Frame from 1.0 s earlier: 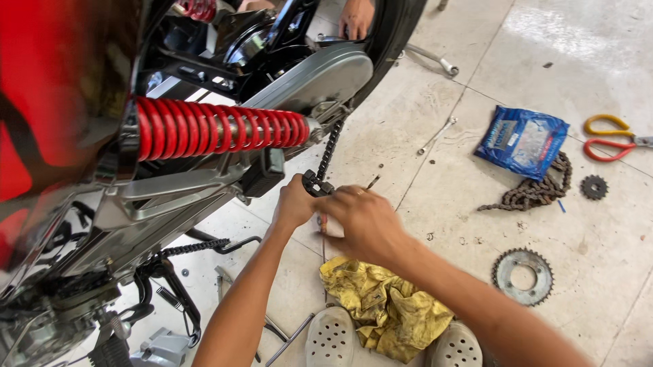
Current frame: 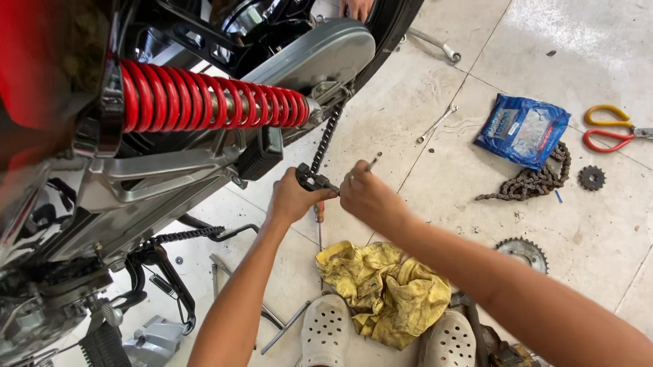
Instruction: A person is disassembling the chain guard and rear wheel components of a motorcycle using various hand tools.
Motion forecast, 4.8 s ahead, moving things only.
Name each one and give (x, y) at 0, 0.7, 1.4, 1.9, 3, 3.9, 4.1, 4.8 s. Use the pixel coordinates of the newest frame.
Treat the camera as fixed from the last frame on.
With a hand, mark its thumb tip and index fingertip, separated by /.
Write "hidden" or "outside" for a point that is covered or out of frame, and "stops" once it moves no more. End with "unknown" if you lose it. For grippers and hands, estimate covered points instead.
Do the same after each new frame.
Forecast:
silver ring wrench: (367, 168) (353, 174) (313, 213) (356, 179) (346, 182) (359, 167) (326, 217) (322, 225)
black chain breaker tool: (314, 181) (315, 172) (315, 165) (320, 163) (309, 170) (304, 175) (308, 173) (305, 182)
left hand: (337, 197)/(305, 184) (340, 180)/(313, 164) (332, 186)/(305, 152) (340, 184)/(307, 154) (328, 183)/(298, 142) (319, 190)/(289, 148) (327, 186)/(284, 140) (322, 200)/(290, 158)
right hand: (371, 190)/(364, 193) (341, 204)/(332, 198) (319, 201)/(310, 213) (368, 205)/(351, 194) (340, 225)/(322, 186) (348, 206)/(349, 172) (323, 267)/(293, 242) (321, 269)/(319, 259)

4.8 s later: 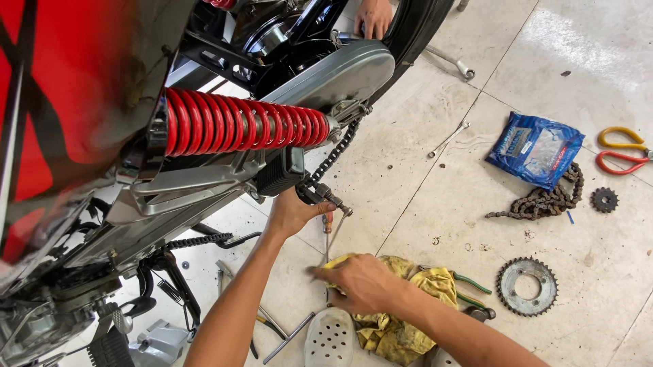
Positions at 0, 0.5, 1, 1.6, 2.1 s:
silver ring wrench: (336, 236) (372, 182) (352, 236) (356, 232) (323, 244)
right hand: (333, 281)/(332, 271) (352, 237)/(358, 204) (345, 273)/(356, 251) (361, 261)/(345, 225) (349, 254)/(344, 253)

